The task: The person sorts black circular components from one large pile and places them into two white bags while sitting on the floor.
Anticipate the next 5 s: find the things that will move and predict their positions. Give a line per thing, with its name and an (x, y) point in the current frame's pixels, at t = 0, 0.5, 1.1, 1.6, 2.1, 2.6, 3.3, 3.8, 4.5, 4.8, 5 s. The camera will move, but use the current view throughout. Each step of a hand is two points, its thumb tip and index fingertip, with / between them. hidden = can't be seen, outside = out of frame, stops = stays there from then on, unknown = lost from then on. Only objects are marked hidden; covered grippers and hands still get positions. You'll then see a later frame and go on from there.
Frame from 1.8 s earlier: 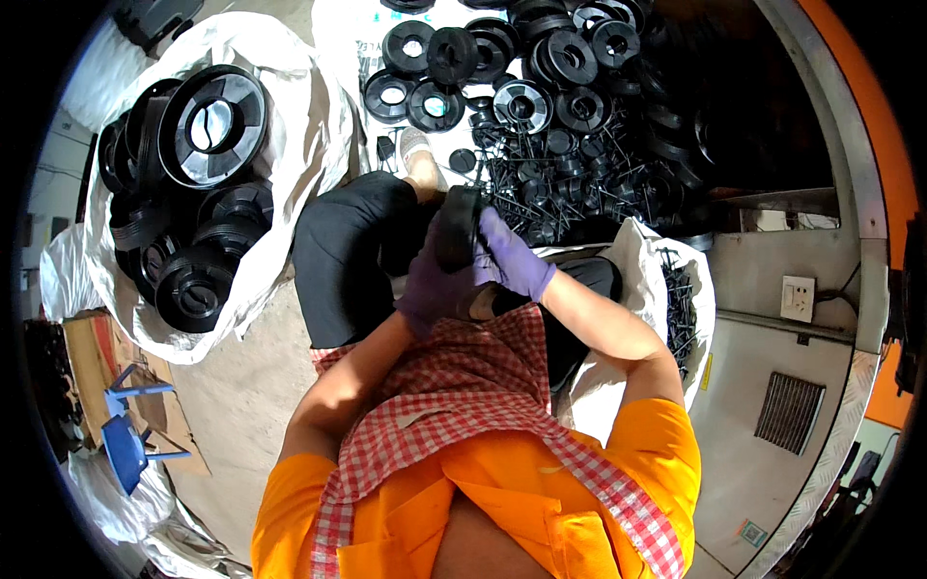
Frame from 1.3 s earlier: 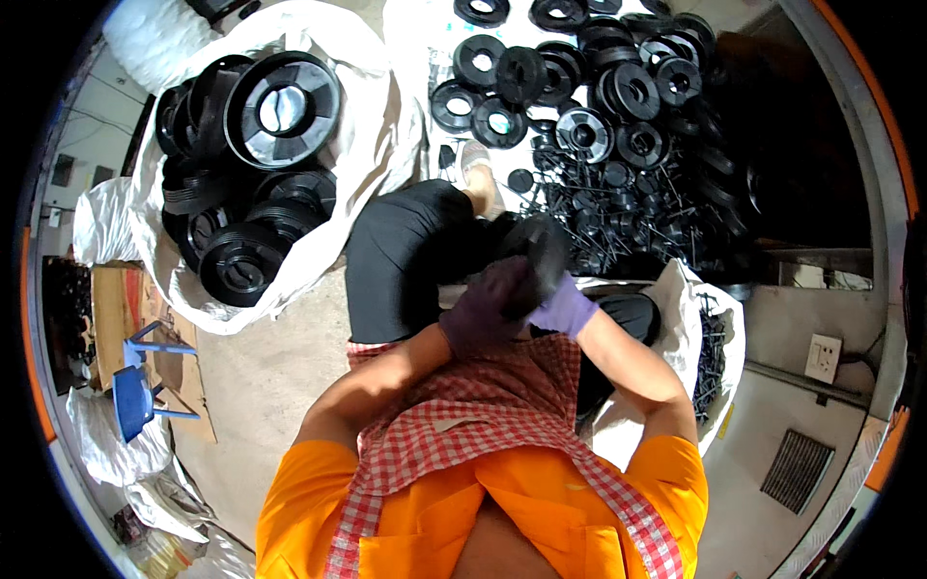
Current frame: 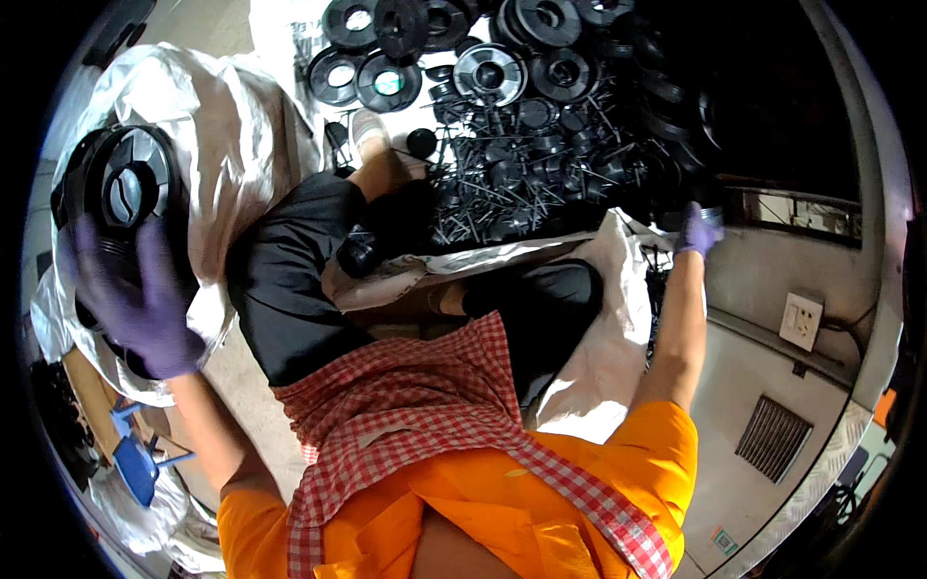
black plastic spool: (701, 200) (377, 197) (379, 228) (378, 234) (386, 213) (399, 244) hidden hidden hidden (407, 266) (390, 271)
left hand: (158, 222)/(103, 209) (358, 220)/(377, 205) (388, 242)/(378, 215) (392, 243)/(378, 224) (411, 245)/(388, 206) (426, 275)/(414, 236) (420, 295)/(437, 268) (414, 301)/(424, 282) (399, 318)/(413, 294) (429, 326)/(418, 291) (419, 321)/(403, 273)
right hand: (688, 202)/(711, 221) (483, 179)/(483, 166) (517, 164)/(522, 149) (477, 174)/(467, 149) (447, 198)/(459, 174) (417, 274)/(424, 250) (402, 335)/(371, 320) (403, 320)/(384, 296) (406, 336)/(384, 318) (416, 293)/(411, 255) (413, 301)/(403, 253)

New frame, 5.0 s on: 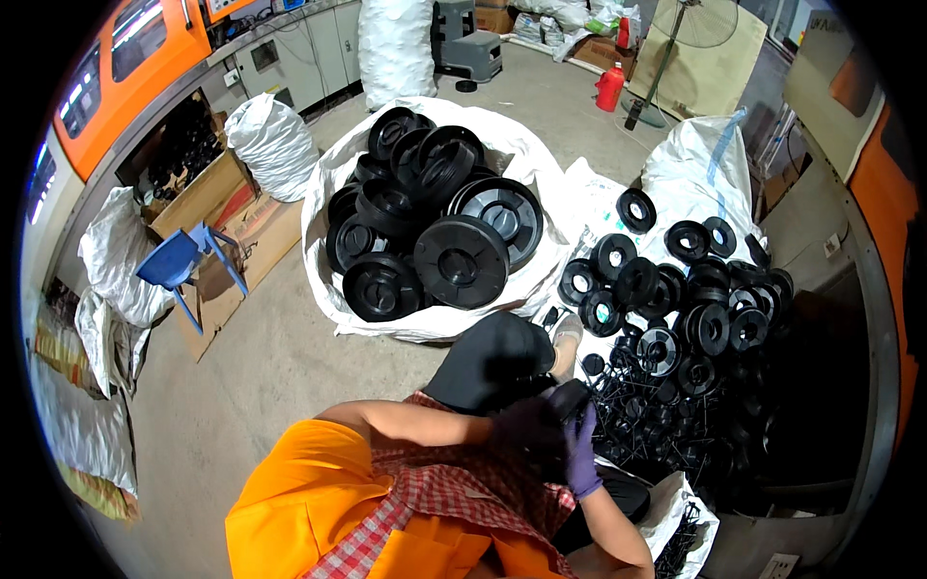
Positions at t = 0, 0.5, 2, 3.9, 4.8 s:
large white woven bag of spools: (436, 220) (436, 220) (442, 239) (395, 239) (395, 239)
left hand: (562, 443)/(571, 415) (528, 430)/(550, 406) (294, 224)/(300, 215) (364, 380)/(367, 388) (462, 332)/(462, 336)
right hand: (555, 436)/(574, 407) (534, 413)/(535, 391) (601, 186)/(612, 194) (528, 438)/(533, 433) (460, 451)/(459, 453)

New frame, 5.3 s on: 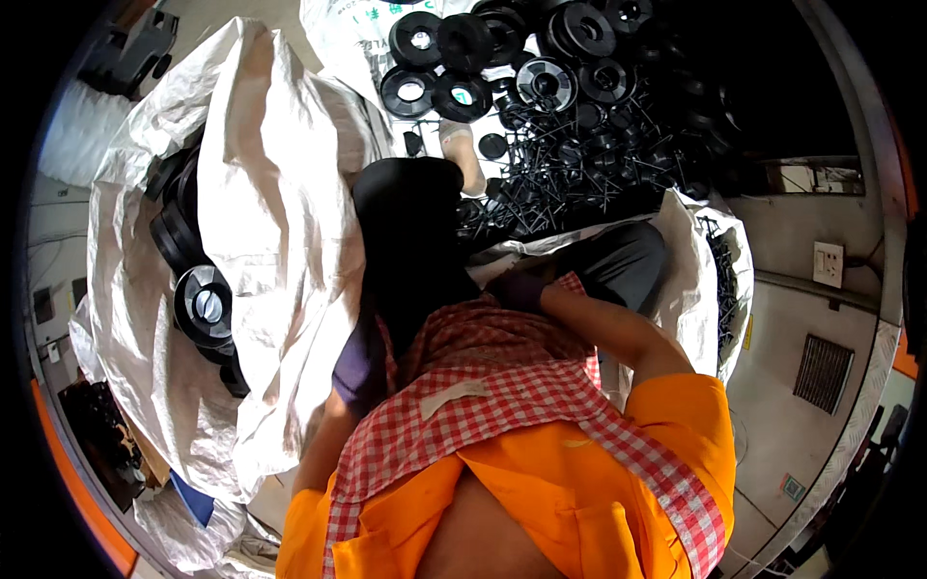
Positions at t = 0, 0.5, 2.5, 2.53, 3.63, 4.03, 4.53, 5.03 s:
black plastic spool: hidden hidden outside outside outside outside (538, 12) hidden
black plastic spool: hidden hidden outside outside outside outside outside (624, 5)
left hand: (375, 323)/(372, 297) (579, 136)/(581, 119) (584, 78)/(586, 58) (587, 75)/(589, 56) (517, 41)/(512, 24) (552, 53)/(548, 35) (552, 50)/(548, 33) (565, 66)/(564, 46)
right hand: (484, 297)/(486, 292) (543, 163)/(541, 159) (557, 11)/(584, 11) (562, 26)/(586, 21) outside outside outside (636, 35)/(626, 15)

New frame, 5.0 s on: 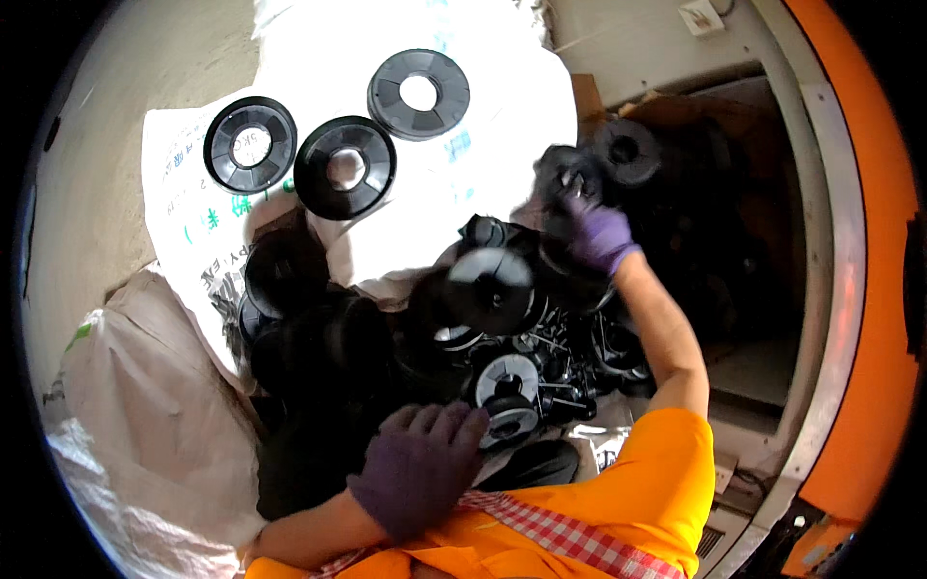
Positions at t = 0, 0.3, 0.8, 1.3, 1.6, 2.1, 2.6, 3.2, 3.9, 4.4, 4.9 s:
black plastic spool: (249, 145) (249, 145) (249, 145) (249, 145) (249, 145) (249, 145) (249, 145) (249, 145) (356, 255) (467, 353) (431, 347)
black plastic spool: (345, 168) (345, 168) (345, 168) (345, 168) (345, 168) (345, 168) (397, 277) hidden hidden hidden hidden
black plastic spool: (419, 93) (419, 93) (419, 93) (419, 93) (419, 93) (419, 93) (445, 194) (476, 309) (510, 433) stops
black plastic spool: (571, 182) (514, 307) (500, 303) hidden hidden hidden hidden hidden hidden hidden hidden
black plastic spool: (626, 151) (626, 151) (621, 149) (607, 194) (566, 329) hidden hidden hidden hidden hidden hidden
left hand: (477, 460)/(479, 414) (465, 444)/(474, 407) (469, 456)/(475, 424) (465, 446)/(469, 407) (449, 442)/(460, 411) (488, 383)/(464, 329) (468, 350)/(464, 315) (464, 347)/(459, 311) (420, 330)/(421, 303) (468, 373)/(462, 346) (433, 372)/(419, 350)
right hand: (573, 235)/(567, 197) (488, 376)/(488, 344) (585, 166)/(603, 137) (564, 209)/(597, 168) (528, 358)/(547, 298) (410, 218)/(422, 156) (413, 258)/(414, 189) (294, 229)/(289, 173) (377, 390)/(371, 357) (454, 442)/(456, 411) (460, 221)/(486, 199)

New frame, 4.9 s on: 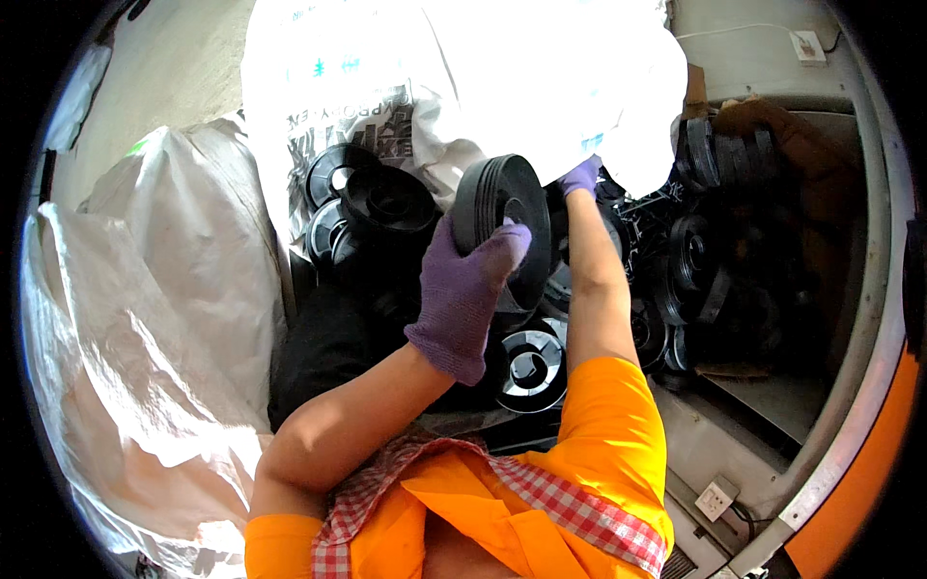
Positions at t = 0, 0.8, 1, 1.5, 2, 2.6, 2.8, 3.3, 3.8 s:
black plastic spool: (503, 232) (417, 271) (477, 368) (402, 475) (394, 459) (391, 436) (411, 424) (399, 433) hidden
black plastic spool: hidden hidden hidden (502, 472) (502, 472) (502, 472) (502, 472) (502, 472) (511, 404)
small black threaded cap: hidden (517, 317) (499, 409) (417, 496) hidden hidden hidden hidden hidden
left hand: (512, 230)/(499, 212) (437, 348)/(431, 310) (477, 441)/(474, 404) (409, 543)/(430, 520) (411, 530)/(421, 503) (409, 509)/(402, 465) (416, 505)/(402, 482) (408, 505)/(406, 473) outside
right hand: (544, 153)/(572, 141) (494, 337)/(534, 313) (486, 421)/(516, 390) (417, 510)/(403, 506) (404, 506)/(400, 493) (410, 489)/(410, 475) (403, 478)/(399, 446) (413, 480)/(412, 452) (526, 382)/(557, 373)

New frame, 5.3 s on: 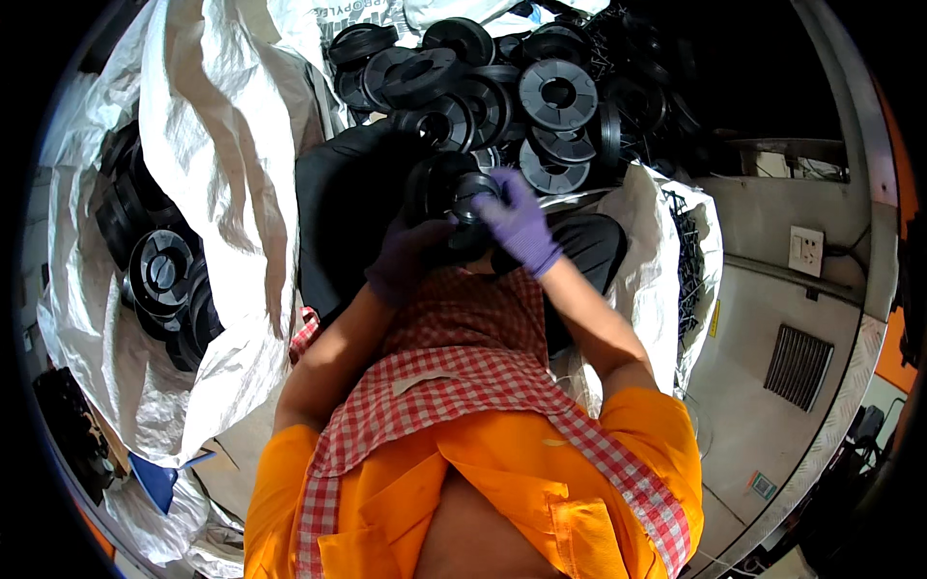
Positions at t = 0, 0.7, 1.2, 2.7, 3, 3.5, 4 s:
black plastic spool: (558, 94) (558, 94) (558, 94) (558, 94) (558, 94) (569, 96) (460, 104)
black plastic spool: (446, 207) (447, 258) (443, 237) (437, 218) (477, 222) (58, 222) (126, 204)
small black threaded cap: (477, 197) (460, 246) hidden hidden hidden hidden hidden
left hand: (454, 230)/(453, 188) (450, 260)/(473, 222) (448, 250)/(459, 213) (458, 255)/(443, 194) (468, 265)/(463, 211) (278, 161)/(253, 98) (424, 150)/(443, 143)
right hand: (479, 202)/(489, 179) (465, 276)/(439, 252) (450, 265)/(430, 241) (452, 242)/(458, 196) (454, 249)/(442, 220) (549, 126)/(554, 98) (506, 176)/(507, 175)

